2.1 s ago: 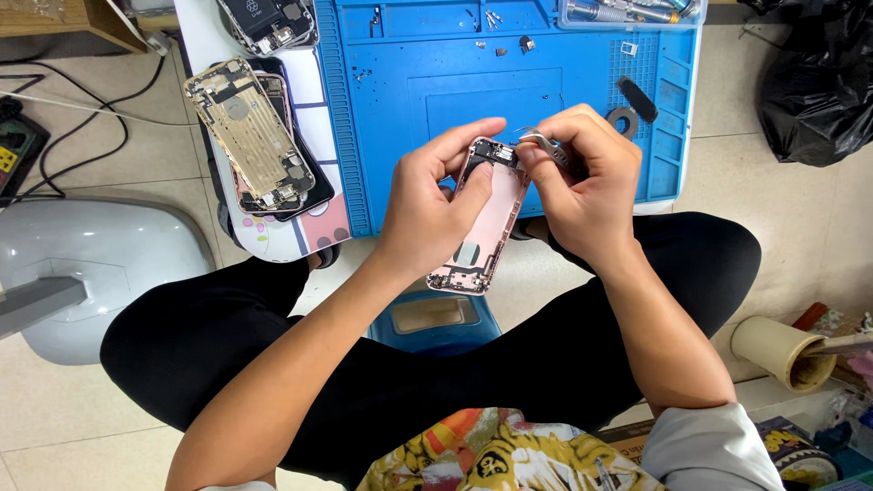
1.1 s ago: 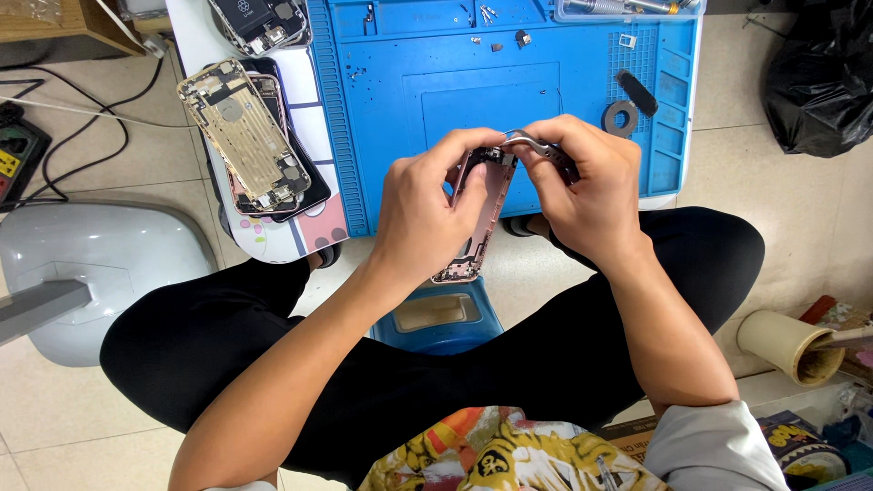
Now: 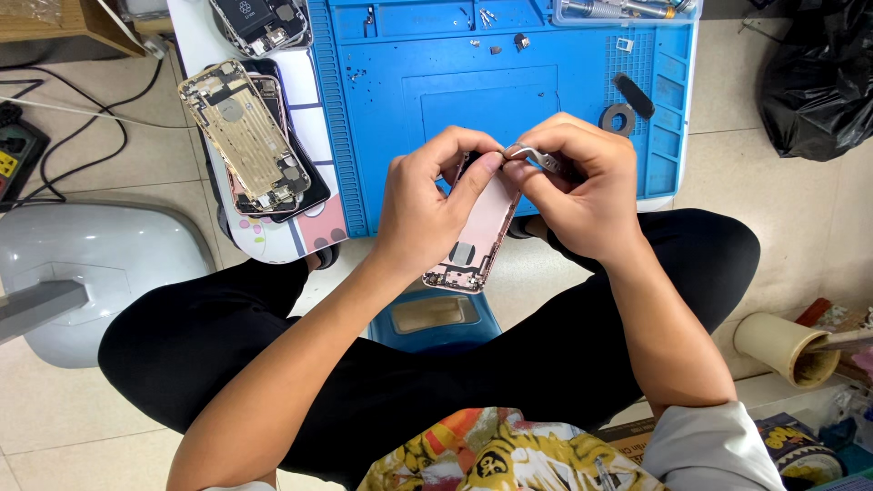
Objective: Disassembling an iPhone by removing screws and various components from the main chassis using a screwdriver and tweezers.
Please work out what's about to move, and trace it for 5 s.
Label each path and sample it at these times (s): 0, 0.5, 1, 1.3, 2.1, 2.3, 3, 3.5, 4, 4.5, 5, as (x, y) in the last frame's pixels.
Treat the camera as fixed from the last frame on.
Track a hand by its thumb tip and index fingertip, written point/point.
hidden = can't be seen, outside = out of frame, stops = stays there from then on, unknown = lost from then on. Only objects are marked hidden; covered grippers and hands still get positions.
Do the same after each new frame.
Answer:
pink iPhone chassis: (475, 220) (472, 224) (476, 222) (474, 221) (488, 220) (493, 218) (485, 230) (476, 215) stops
curved metal tweezers: (544, 160) (544, 170) (565, 149) (546, 163) (551, 160) (554, 159) (544, 170) (548, 150) (535, 153) (533, 153) (527, 151)
left hand: (497, 153)/(503, 150) (497, 157)/(511, 156) (487, 166)/(502, 130) (486, 172)/(499, 140) (484, 172)/(510, 140) (491, 177)/(516, 141) (480, 162)/(506, 143) (473, 153)/(497, 125) (471, 152)/(495, 127) (471, 154)/(494, 123) (471, 152)/(486, 118)
right hand: (512, 155)/(511, 159) (511, 161)/(505, 163) (517, 146)/(526, 144) (492, 157)/(504, 154) (499, 161)/(503, 155) (501, 161)/(507, 158) (498, 170)/(498, 167) (519, 143)/(513, 131) (519, 142)/(509, 148) stops

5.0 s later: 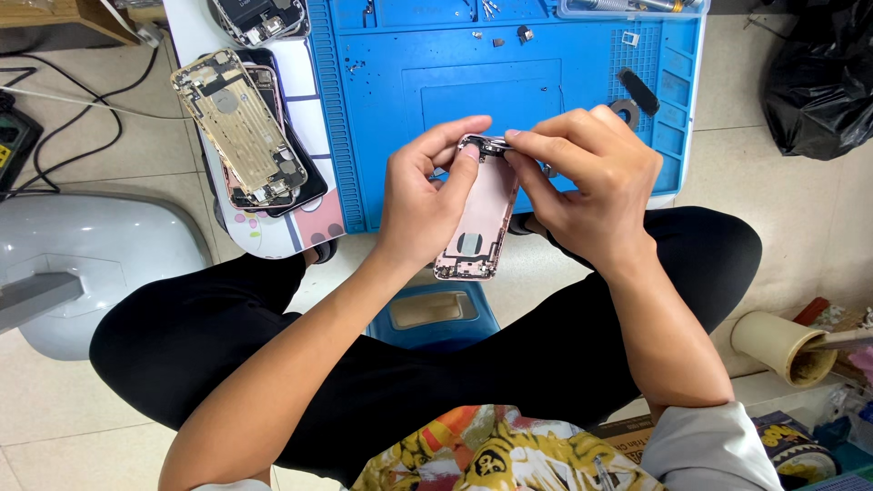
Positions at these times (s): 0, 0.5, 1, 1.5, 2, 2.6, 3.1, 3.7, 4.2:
left hand: (471, 148)/(487, 113) (465, 146)/(484, 125) (465, 146)/(484, 123) (467, 145)/(486, 130) (469, 142)/(492, 128) (467, 140)/(488, 129) (468, 141)/(491, 129) stops

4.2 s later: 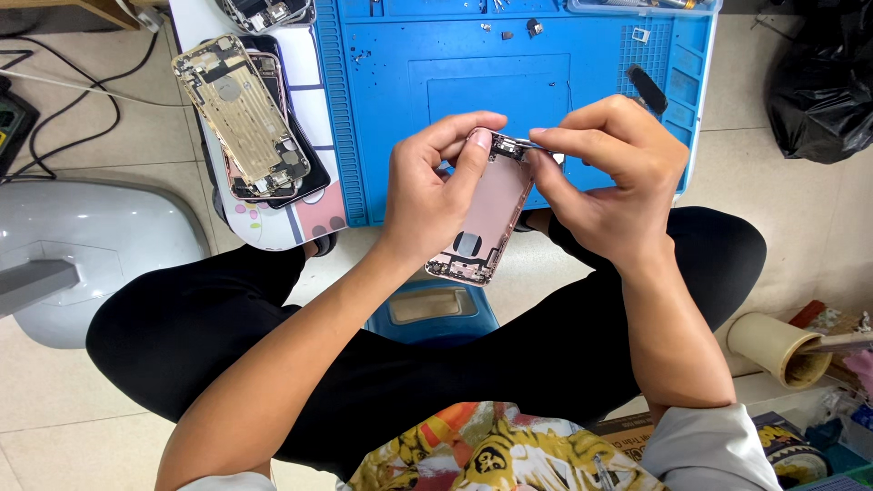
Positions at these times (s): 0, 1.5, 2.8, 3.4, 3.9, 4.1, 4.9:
curved metal tweezers: (547, 143) (545, 146) (567, 151) (576, 150) (577, 143) stops
left hand: (485, 134)/(505, 123) (489, 143)/(507, 126) (500, 157)/(519, 149) (514, 149)/(537, 122) (512, 142)/(535, 127) (507, 144)/(531, 130) (500, 139)/(528, 108)
right hand: (531, 139)/(533, 137) (528, 138)/(529, 139) (514, 150)/(527, 153) (527, 138)/(535, 147) stops

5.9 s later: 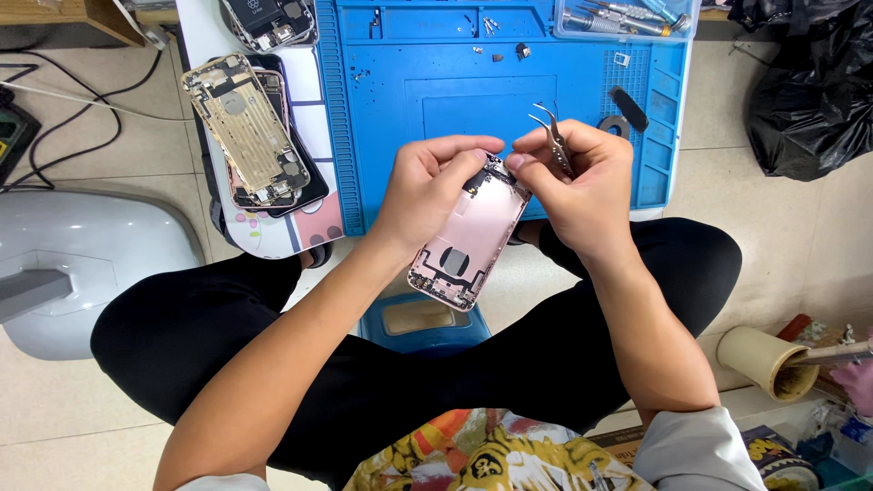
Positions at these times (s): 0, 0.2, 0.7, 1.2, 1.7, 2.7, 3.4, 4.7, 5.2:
pink iPhone chassis: (471, 229) (472, 229) (477, 223) (479, 216) (489, 127) (451, 130) stops
curved metal tweezers: (559, 146) (565, 142) (590, 157) (587, 148) (632, 125) (745, 149) (671, 134) (640, 80) (625, 77)
left hand: (482, 156)/(500, 140) (477, 155)/(500, 143) (490, 166)/(514, 142) (494, 157)/(511, 132) (484, 168)/(476, 89) (450, 171)/(458, 98) (499, 144)/(494, 136) (479, 128)/(481, 131) (477, 109)/(480, 112)
right hand: (515, 159)/(516, 146) (515, 159)/(517, 145) (524, 161)/(530, 156) (528, 148)/(534, 142) (554, 94)/(564, 103) (668, 92)/(667, 81) (598, 116)/(597, 106) (585, 97)/(588, 90) (574, 96)/(576, 87)

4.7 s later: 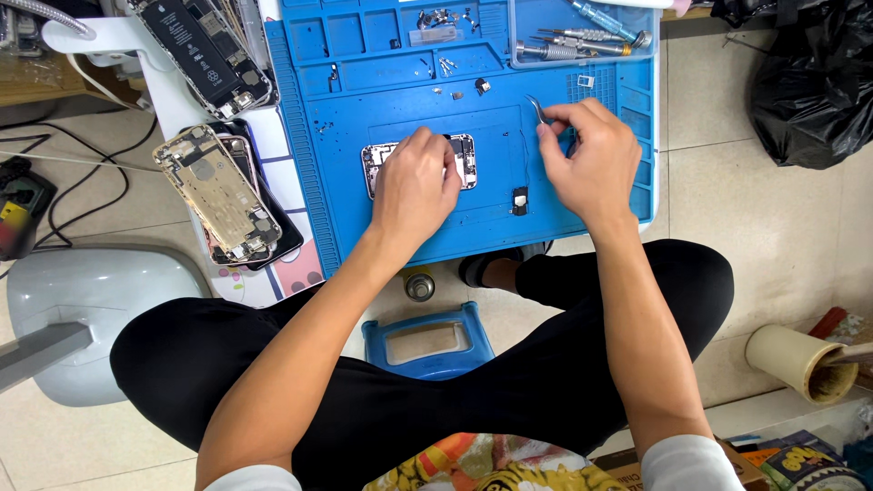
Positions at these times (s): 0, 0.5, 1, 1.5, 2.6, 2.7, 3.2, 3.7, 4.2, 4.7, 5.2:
curved metal tweezers: (557, 131) (543, 129) (543, 139) (528, 152) stops
blue precision screwdriver: (607, 22) (607, 22) (607, 22) (607, 22) (585, 123) (558, 142) (529, 143) (570, 148) (575, 151) stops
left hand: (443, 164)/(445, 167) (438, 147)/(440, 150) (438, 156)/(441, 158) (433, 170)/(430, 173) (421, 188)/(418, 190) (419, 194)/(417, 193) (428, 195)/(424, 191) (411, 214)/(399, 223) (450, 225)/(443, 230) (447, 216)/(441, 229) (445, 221)/(447, 219)
right hand: (543, 125)/(544, 119) (532, 126)/(533, 117) (533, 126)/(540, 116) (635, 28)/(632, 24) (602, 99)/(596, 106) (564, 122)/(564, 132) (504, 145)/(515, 143) (586, 129)/(559, 140) (544, 147)/(541, 137) (541, 150)/(541, 147) (538, 150)/(540, 146)

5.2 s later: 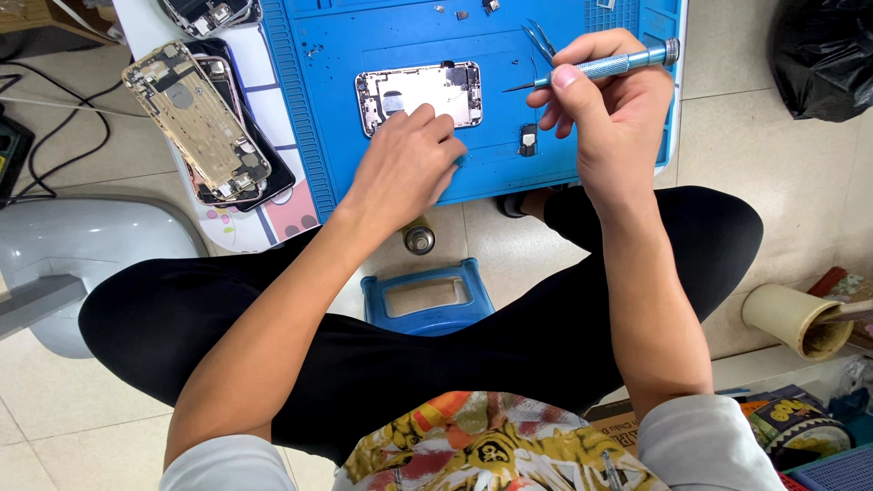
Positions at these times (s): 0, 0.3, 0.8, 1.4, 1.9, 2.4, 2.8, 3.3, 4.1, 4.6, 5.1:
blue precision screwdriver: (597, 68) (596, 68) (589, 69) (588, 69) (594, 68) (555, 97) (544, 109) (538, 115) (531, 114) (529, 110) (540, 102)
left hand: (449, 161)/(450, 159) (453, 157)/(449, 169) (431, 159)/(443, 166) (451, 149)/(449, 157) (465, 109)/(468, 134) (446, 90)/(467, 113) (441, 92)/(469, 107) (447, 99)/(474, 106) (448, 98)/(473, 106) (446, 100)/(471, 107) (433, 89)/(466, 95)
right hand: (556, 64)/(558, 62) (554, 65)/(557, 62) (548, 67)/(550, 67) (546, 66)/(548, 66) (555, 63)/(553, 62) (513, 92)/(511, 87) (496, 101)/(497, 95) (492, 104)/(498, 102) (484, 106)/(489, 101) (488, 105)/(488, 100) (498, 96)/(497, 92)

